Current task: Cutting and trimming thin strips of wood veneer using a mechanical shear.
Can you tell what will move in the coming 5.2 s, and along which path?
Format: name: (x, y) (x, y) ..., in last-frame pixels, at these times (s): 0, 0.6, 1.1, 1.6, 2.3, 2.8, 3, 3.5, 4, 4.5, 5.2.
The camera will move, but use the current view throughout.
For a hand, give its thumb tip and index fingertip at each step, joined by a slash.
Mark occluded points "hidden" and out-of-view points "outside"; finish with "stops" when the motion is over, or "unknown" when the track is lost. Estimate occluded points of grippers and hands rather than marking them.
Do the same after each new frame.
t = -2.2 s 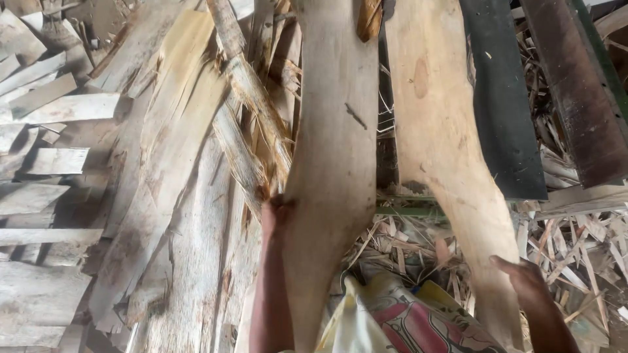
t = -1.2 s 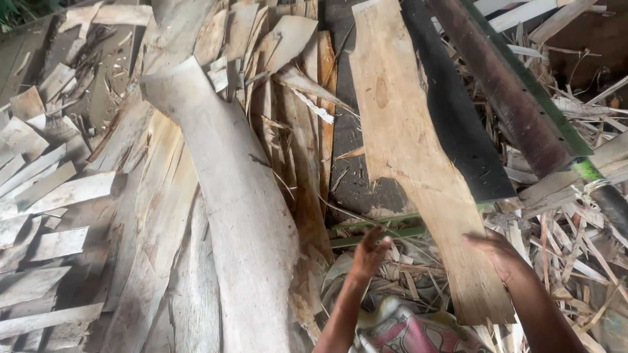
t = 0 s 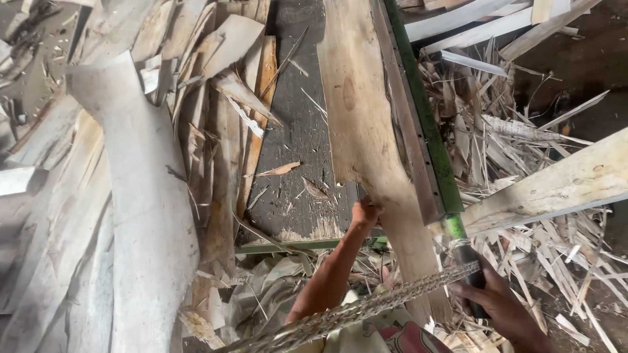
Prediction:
tan notched veneer sheet: (368, 137) (359, 135) (359, 121) (358, 116) (350, 113) (325, 121) (326, 124) (323, 112) (349, 129) (344, 132) (345, 135)
green shear blade lever with black handle: (427, 127) (412, 130) (423, 125) (430, 123) (422, 140) (421, 134) (421, 127) (426, 124) (429, 130) (426, 132) (427, 138)
left hand: (383, 206)/(381, 197) (379, 205)/(374, 196) (379, 183)/(376, 178) (374, 170)/(369, 165) (360, 162)/(359, 160) (364, 204)/(325, 182) (360, 213)/(330, 189) (324, 192)/(320, 184) (330, 216)/(329, 208) (333, 229)/(323, 217) (332, 230)/(320, 210)
right hand: (458, 278)/(461, 255) (439, 277)/(451, 260) (455, 268)/(462, 250) (463, 265)/(473, 250) (452, 272)/(457, 258) (459, 275)/(462, 251) (459, 275)/(462, 252) (459, 275)/(466, 255) (458, 276)/(465, 254) (449, 265)/(451, 268) (442, 266)/(449, 267)

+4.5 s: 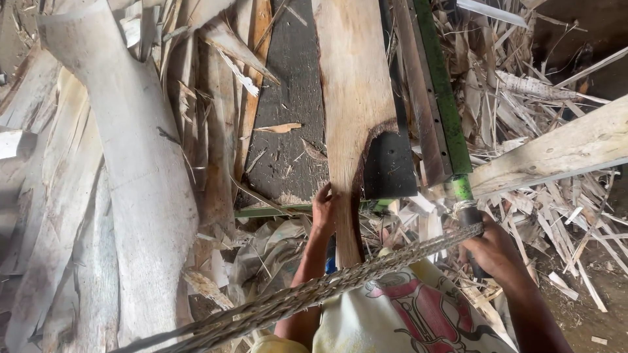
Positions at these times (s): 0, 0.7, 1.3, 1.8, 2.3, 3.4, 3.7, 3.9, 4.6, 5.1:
tan notched veneer sheet: (355, 93) (357, 95) (368, 86) (366, 80) (370, 79) (349, 74) (347, 68) (309, 66) outside outside
green shear blade lever with black handle: (444, 93) (444, 96) (438, 86) (439, 83) (439, 86) (441, 89) (460, 84) (467, 88) hidden hidden
left hand: (339, 194)/(329, 182) (338, 194)/(327, 175) (357, 186)/(344, 164) (357, 185)/(346, 164) (360, 186)/(348, 163) (334, 172)/(331, 170) (334, 171)/(334, 166) (322, 174)/(322, 168) (197, 248)/(190, 238) (11, 325)/(4, 330)
right hand: (457, 230)/(459, 233) (452, 230)/(458, 231) (453, 230)/(461, 221) (466, 234)/(475, 223) (468, 245)/(478, 238) (448, 236)/(460, 226) (462, 237)/(465, 229) (469, 236)/(471, 229) (329, 241)/(319, 230) (45, 321)/(33, 307)

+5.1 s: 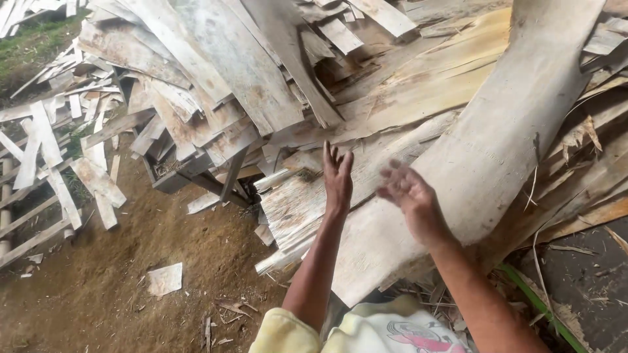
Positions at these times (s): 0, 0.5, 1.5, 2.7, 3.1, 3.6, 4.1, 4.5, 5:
wide pale veneer sheet with dark mark: (491, 147) (457, 165) (490, 147) outside outside outside outside outside outside
left hand: (349, 153)/(324, 142) (364, 227)/(349, 208) (377, 193)/(374, 191) outside outside outside outside outside outside
right hand: (390, 186)/(386, 166) (409, 261)/(410, 260) (425, 212)/(422, 210) outside outside outside outside outside outside

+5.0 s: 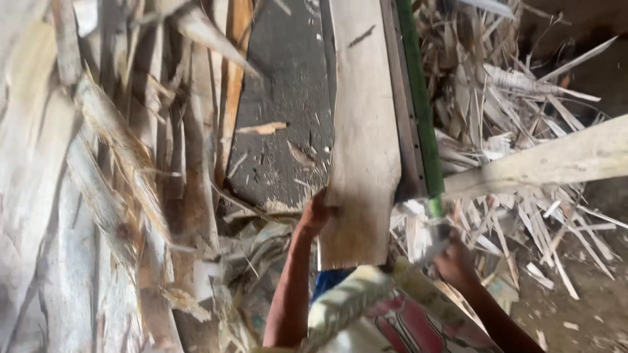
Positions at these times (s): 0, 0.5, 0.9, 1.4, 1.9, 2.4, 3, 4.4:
wide pale veneer sheet with dark mark: (365, 93) (365, 112) (370, 97) (398, 68) (376, 70) (345, 101) (335, 133) (310, 139)
green shear blade lever with black handle: (419, 108) (459, 109) (441, 108) (434, 101) stops
narrow pale veneer offcut strip: hidden hidden hidden (411, 95) (430, 90) (525, 18) (189, 117) (189, 117)
left hand: (343, 213)/(333, 188) (321, 211)/(300, 189) (373, 205)/(352, 179) (388, 183)/(364, 159) (384, 188)/(359, 165) (376, 186)/(358, 163) (323, 169)/(323, 155) (303, 190)/(300, 180)
right hand: (435, 247)/(441, 232) (457, 249)/(463, 230) (448, 231)/(429, 223) (406, 163)/(398, 161) (430, 165)/(431, 162) (513, 139)/(510, 134) (443, 141)/(436, 115) (400, 263)/(397, 258)

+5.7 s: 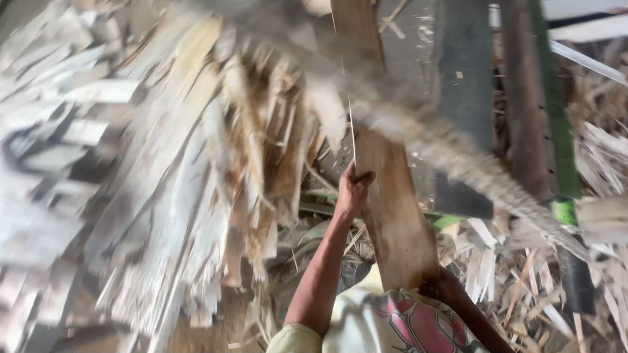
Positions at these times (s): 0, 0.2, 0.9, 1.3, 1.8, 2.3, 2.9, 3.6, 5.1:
wide pale veneer sheet with dark mark: (378, 147) (323, 126) outside outside stops
green shear blade lever with black handle: (549, 108) (549, 108) (549, 108) (549, 108) (549, 108) (549, 108) (549, 108) outside outside
narrow pale veneer offcut strip: (327, 108) (327, 108) (327, 108) (327, 108) (327, 108) (309, 76) (302, 155) (420, 195) (557, 176)
left hand: (373, 175)/(373, 166) (332, 185)/(324, 170) (2, 258)/(17, 258) (145, 253)/(140, 247) (280, 243)/(285, 234) (274, 245)/(278, 238) (342, 175)/(344, 178) (419, 192)/(420, 194) (444, 203)/(446, 192)
right hand: (424, 283)/(424, 275) (427, 263)/(423, 259) (131, 204)/(131, 188) (237, 267)/(231, 261) (363, 176)/(378, 157) (372, 152)/(377, 150) (388, 275)/(391, 260) outside (617, 326)/outside

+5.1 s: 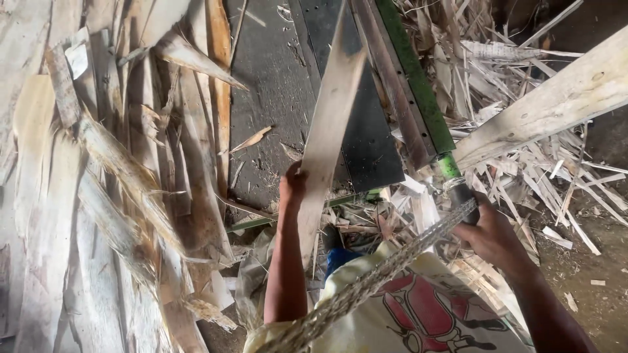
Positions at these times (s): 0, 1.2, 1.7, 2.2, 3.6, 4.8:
green shear blade lever with black handle: (417, 83) (403, 96) (413, 82) hidden hidden hidden
narrow pale veneer offcut strip: (327, 132) (296, 133) (293, 170) (261, 191) hidden hidden
rough orange-edged veneer strip: (132, 176) (132, 176) (132, 176) (132, 176) (152, 152) (274, 177)
rough whitish veneer strip: (113, 226) (113, 226) (113, 226) (113, 226) (139, 201) (234, 171)
left hand: (307, 172)/(305, 160) (277, 128)/(281, 122) (288, 183)/(283, 174) (284, 208)/(270, 200) (180, 246)/(177, 251) (292, 235)/(286, 230)
right hand: (451, 222)/(460, 196) (434, 233)/(443, 210) (453, 215)/(466, 201) (404, 207)/(395, 200) (209, 209)/(217, 182) (332, 221)/(330, 211)

